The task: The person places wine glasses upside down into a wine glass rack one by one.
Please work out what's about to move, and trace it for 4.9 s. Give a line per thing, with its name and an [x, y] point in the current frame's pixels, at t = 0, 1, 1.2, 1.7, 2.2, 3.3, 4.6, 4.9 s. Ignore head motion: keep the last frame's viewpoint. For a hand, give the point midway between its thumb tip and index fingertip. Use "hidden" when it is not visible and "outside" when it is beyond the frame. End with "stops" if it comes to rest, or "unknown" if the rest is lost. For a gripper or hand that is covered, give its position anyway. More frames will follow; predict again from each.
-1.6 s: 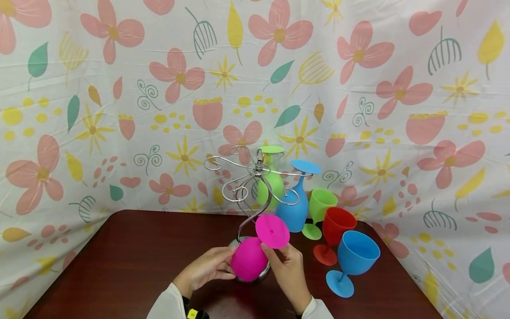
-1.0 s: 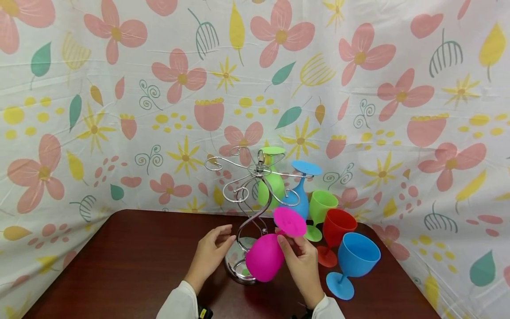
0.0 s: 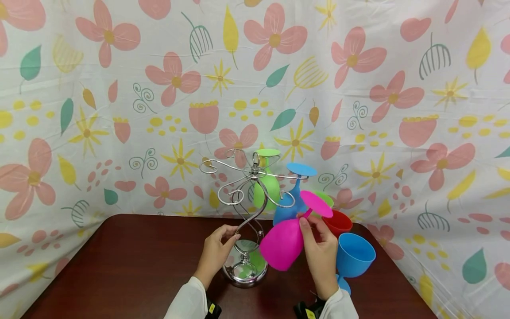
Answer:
pink plastic wine glass: [289, 236] [274, 229] [277, 231] stops
left hand: [247, 233] [247, 233] [247, 234] [247, 234] [247, 234] [249, 233] [229, 245] [226, 244]
right hand: [309, 216] [284, 212] [290, 212] [291, 213] [292, 216] [296, 226] [345, 240] [354, 254]

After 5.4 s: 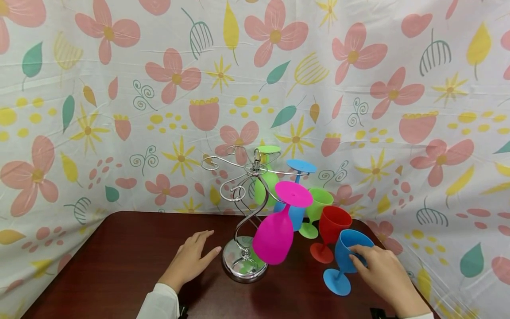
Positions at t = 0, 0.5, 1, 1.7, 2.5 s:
blue plastic wine glass: [347, 259] [334, 258] [302, 270] [266, 282] [246, 281]
left hand: [225, 240] [224, 239] [226, 242] [246, 266] [253, 260]
right hand: [356, 255] [357, 249] [330, 264] [290, 278] [265, 283]

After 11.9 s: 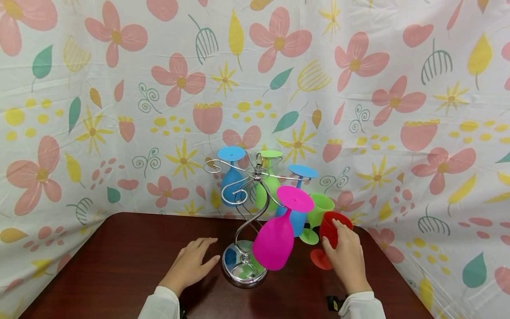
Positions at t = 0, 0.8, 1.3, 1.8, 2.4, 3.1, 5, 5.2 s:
red plastic wine glass: [329, 235] [330, 242] [302, 261] [279, 278] [263, 282] [253, 282] [225, 262] [222, 259]
left hand: [226, 249] [223, 247] [222, 245] [228, 250] [254, 270] [263, 262] [237, 240] [231, 237]
right hand: [337, 229] [344, 234] [326, 250] [308, 270] [286, 278] [270, 279] [268, 229] [270, 232]

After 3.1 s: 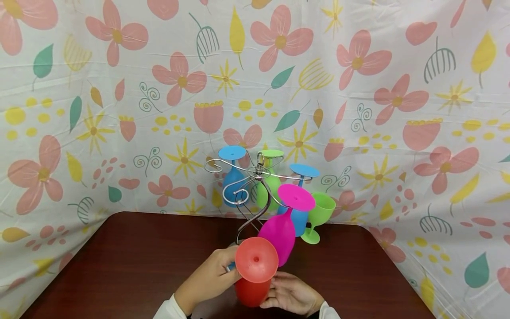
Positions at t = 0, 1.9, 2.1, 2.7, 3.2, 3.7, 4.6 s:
red plastic wine glass: [254, 282] [226, 262] [223, 259] [204, 239] [219, 205] [218, 197] [215, 198]
left hand: [264, 261] [238, 240] [232, 236] [210, 215] [229, 184] [227, 173] [224, 182]
right hand: [271, 278] [269, 229] [271, 231] stops

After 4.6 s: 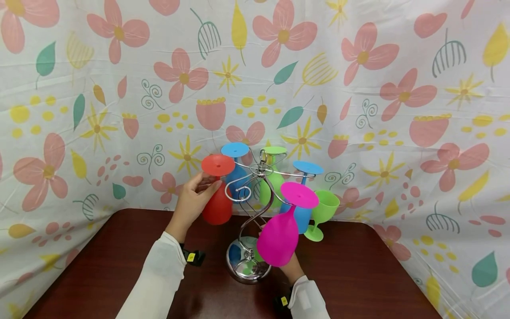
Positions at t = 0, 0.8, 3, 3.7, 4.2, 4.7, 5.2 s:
green plastic wine glass: [322, 212] [322, 212] [322, 212] [321, 211] [320, 214] [324, 222] [324, 244]
left hand: [227, 179] [216, 199] [216, 240] stops
right hand: [275, 230] [277, 227] [298, 235] [329, 206] [331, 209] [336, 215] [339, 230]

